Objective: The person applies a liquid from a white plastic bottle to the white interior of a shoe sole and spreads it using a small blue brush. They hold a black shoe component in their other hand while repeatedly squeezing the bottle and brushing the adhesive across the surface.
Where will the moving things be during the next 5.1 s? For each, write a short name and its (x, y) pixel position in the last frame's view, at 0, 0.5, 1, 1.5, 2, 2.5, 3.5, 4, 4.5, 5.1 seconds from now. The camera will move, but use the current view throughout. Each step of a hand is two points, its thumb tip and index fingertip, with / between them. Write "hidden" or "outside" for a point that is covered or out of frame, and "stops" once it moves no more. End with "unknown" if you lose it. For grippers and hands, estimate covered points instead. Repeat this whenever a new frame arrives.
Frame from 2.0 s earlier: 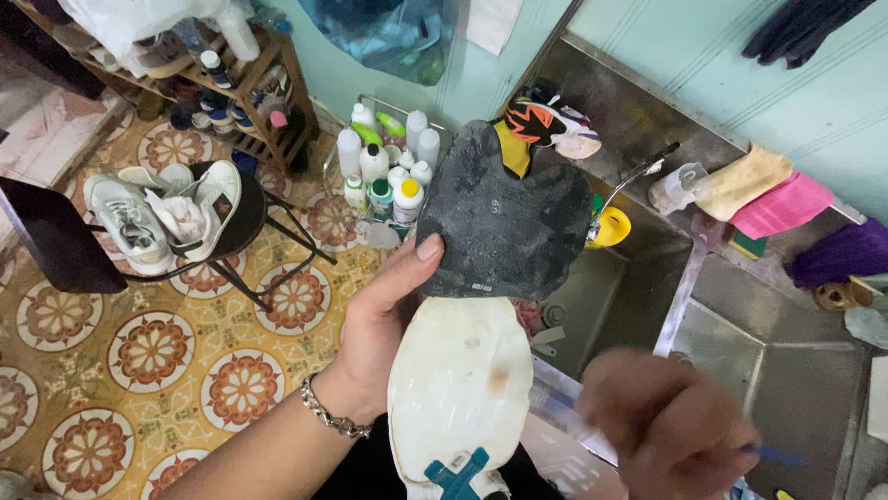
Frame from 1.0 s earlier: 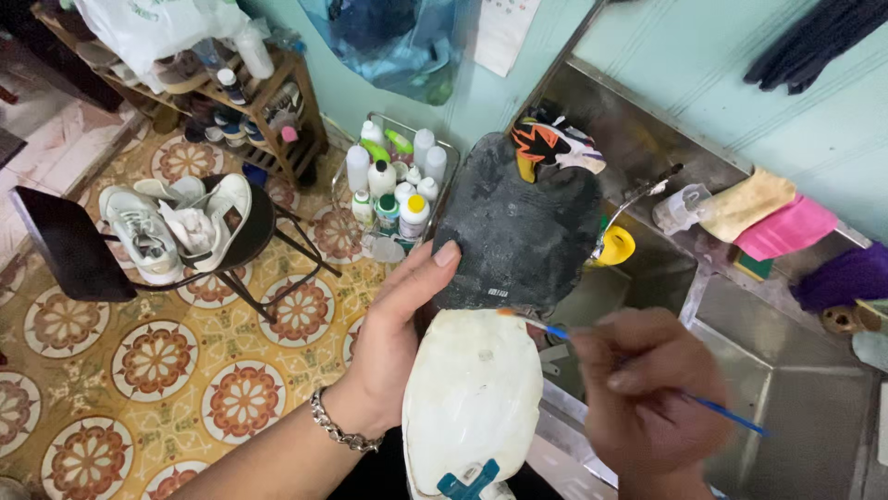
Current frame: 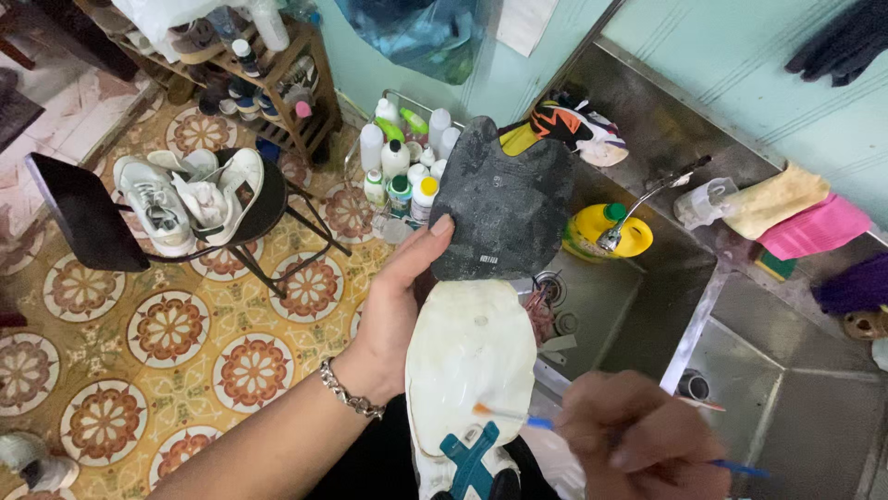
small blue brush: (617, 439) (619, 429) (614, 408) (591, 368) (576, 358) (536, 366) (635, 355) (569, 442) (602, 398) (574, 406)
left hand: (442, 223)/(476, 219) (438, 225)/(476, 218) (449, 228)/(478, 218) (455, 225)/(491, 217) (455, 229)/(487, 218) (453, 229)/(484, 219) (441, 223)/(475, 213) (432, 224)/(466, 215) (429, 226)/(463, 219) (434, 227)/(457, 224)
right hand: (571, 398)/(619, 422) (580, 386)/(621, 417) (582, 387)/(631, 396) (538, 339)/(574, 365) (534, 334)/(567, 358) (519, 371)/(539, 386) (598, 335)/(625, 351) (558, 434)/(590, 439) (578, 391)/(615, 401) (552, 402)/(591, 413)

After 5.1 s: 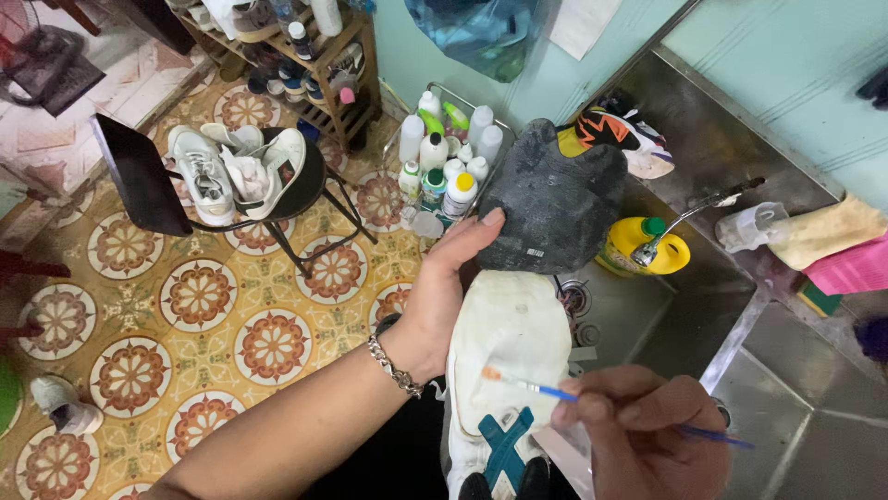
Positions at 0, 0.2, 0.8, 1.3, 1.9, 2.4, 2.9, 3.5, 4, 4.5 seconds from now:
small blue brush: (615, 408) (599, 416) (595, 391) (641, 330) (647, 340) (689, 350) (654, 329) (642, 348) (687, 367) (704, 319)
left hand: (494, 214)/(515, 215) (497, 215)/(514, 215) (491, 216)/(506, 217) (497, 212)/(528, 217) (498, 212)/(537, 221) (495, 214)/(535, 227) (495, 212)/(535, 227) (498, 211)/(535, 221) (502, 213)/(540, 231) (497, 211)/(538, 228)
right hand: (592, 402)/(632, 417) (572, 398)/(617, 412) (606, 371)/(625, 373) (615, 319)/(653, 341) (611, 316)/(650, 338) (651, 320)/(701, 350) (620, 303)/(670, 323) (603, 334)/(647, 344) (651, 324)/(702, 353) (672, 297)/(717, 324)

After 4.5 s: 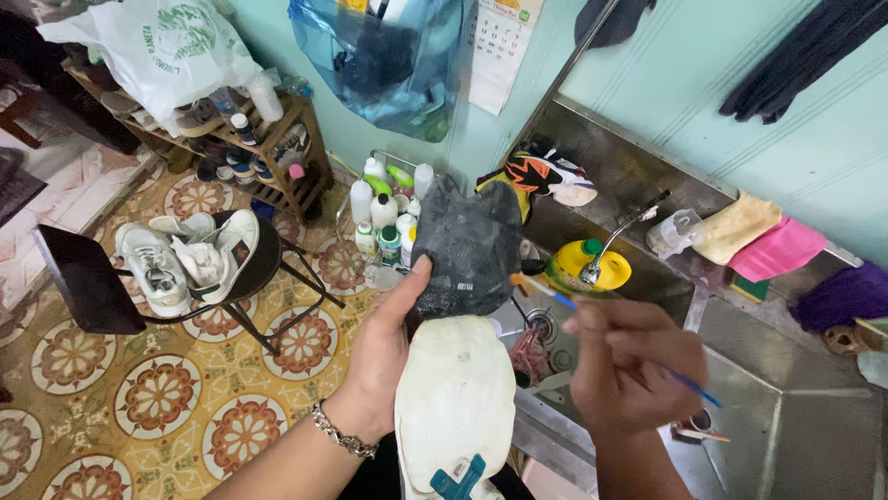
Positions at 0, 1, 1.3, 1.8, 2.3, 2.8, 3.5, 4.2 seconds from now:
small blue brush: (613, 335) (607, 382) (595, 367) (572, 387) (543, 393) (565, 366) (551, 431) (572, 399)
right hand: (586, 319)/(623, 338) (568, 351)/(592, 365) (566, 353)/(585, 373) (544, 381)/(583, 387) (514, 389)/(549, 390) (545, 359)/(577, 366) (518, 423)/(560, 416) (553, 387)/(588, 397)

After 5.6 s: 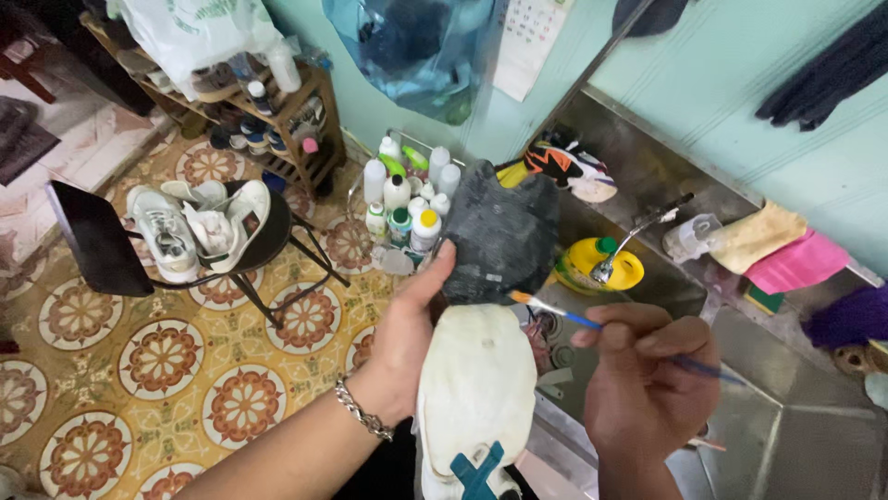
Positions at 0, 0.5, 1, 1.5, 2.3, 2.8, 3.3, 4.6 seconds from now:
white sneaker with peeled-back black sole: (481, 336) (477, 325) (473, 328) (442, 337) (432, 313) (517, 294) stops
small blue brush: (624, 337) (578, 342) (614, 355) (597, 356) (692, 290) outside (702, 95) (604, 118)
white plastic squeeze bottle: hidden hidden (508, 317) (508, 317) (538, 285) (802, 130) outside outside
left hand: (448, 249)/(485, 255) (442, 247)/(477, 254) (434, 250)/(480, 267) (415, 279)/(447, 287) (405, 267)/(427, 281) (502, 236)/(524, 259) (496, 221)/(523, 233) (495, 230)/(515, 248)
right hand: (613, 337)/(639, 346) (557, 326)/(593, 344) (575, 323)/(614, 342) (599, 348)/(605, 348) (512, 297)/(528, 293) (749, 164)/(732, 123) (643, 177)/(632, 71) (632, 113)/(583, 72)

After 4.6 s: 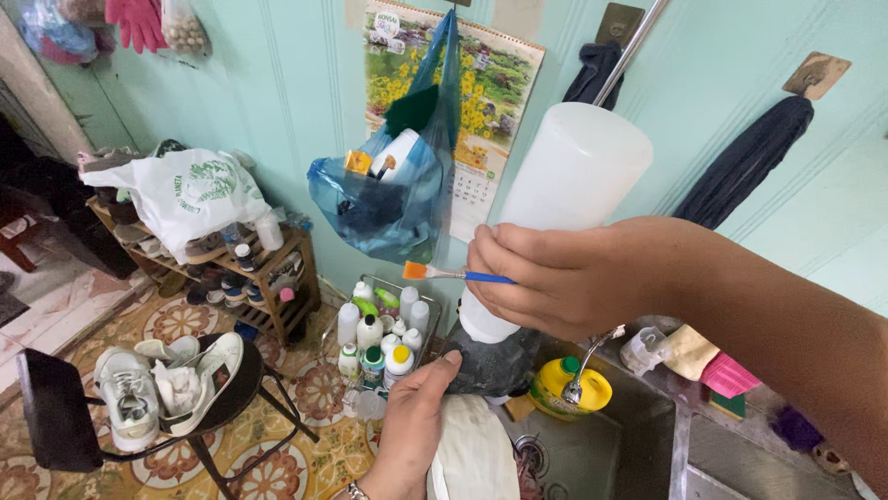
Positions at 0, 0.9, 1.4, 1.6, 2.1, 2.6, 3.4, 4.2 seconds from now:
small blue brush: (497, 278) (503, 280) (488, 283) (483, 283) (503, 268) (491, 258) hidden (497, 258)
white plastic squeeze bottle: (552, 222) (576, 229) (570, 228) (566, 227) (591, 206) (579, 221) (627, 157) (574, 226)
right hand: (514, 273)/(477, 252) (530, 282)/(508, 257) (531, 273)/(509, 257) (517, 280)/(514, 266) (531, 260)/(494, 235) (537, 260)/(532, 244) (538, 217)/(521, 200) (520, 258)/(520, 255)

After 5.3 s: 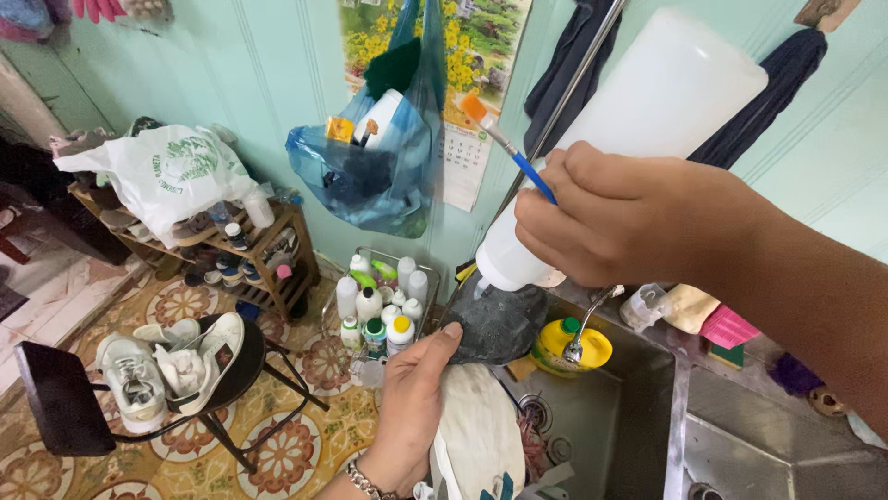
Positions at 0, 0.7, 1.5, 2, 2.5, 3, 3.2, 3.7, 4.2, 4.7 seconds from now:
white sneaker with peeled-back black sole: (480, 389) (480, 387) (473, 389) (470, 389) (464, 393) (435, 408) (423, 414) (415, 426) (426, 392) (463, 404)
small blue brush: (537, 179) (557, 201) (540, 250) (601, 203) (656, 214) hidden hidden hidden hidden (660, 384)
white plastic squeeze bottle: (617, 156) (639, 181) (615, 237) (667, 210) (677, 248) (625, 336) (576, 411) (494, 396) (494, 417) (494, 417)
left hand: (451, 334)/(472, 352) (444, 329)/(468, 347) (431, 323)/(452, 333) (426, 324)/(452, 325) (422, 333)/(446, 335) (391, 347)/(426, 355) (382, 360)/(409, 364) (374, 387)/(398, 396) (392, 344)/(415, 355) (437, 330)/(465, 341)
right hand: (545, 186)/(569, 198) (566, 214)/(588, 219) (551, 261)/(571, 273) (607, 229)/(627, 246) (620, 246)/(605, 235) (607, 363)/(635, 336) (551, 425)/(571, 412) (475, 423)/(490, 394) (559, 427)/(564, 407) (646, 379)/(654, 380)

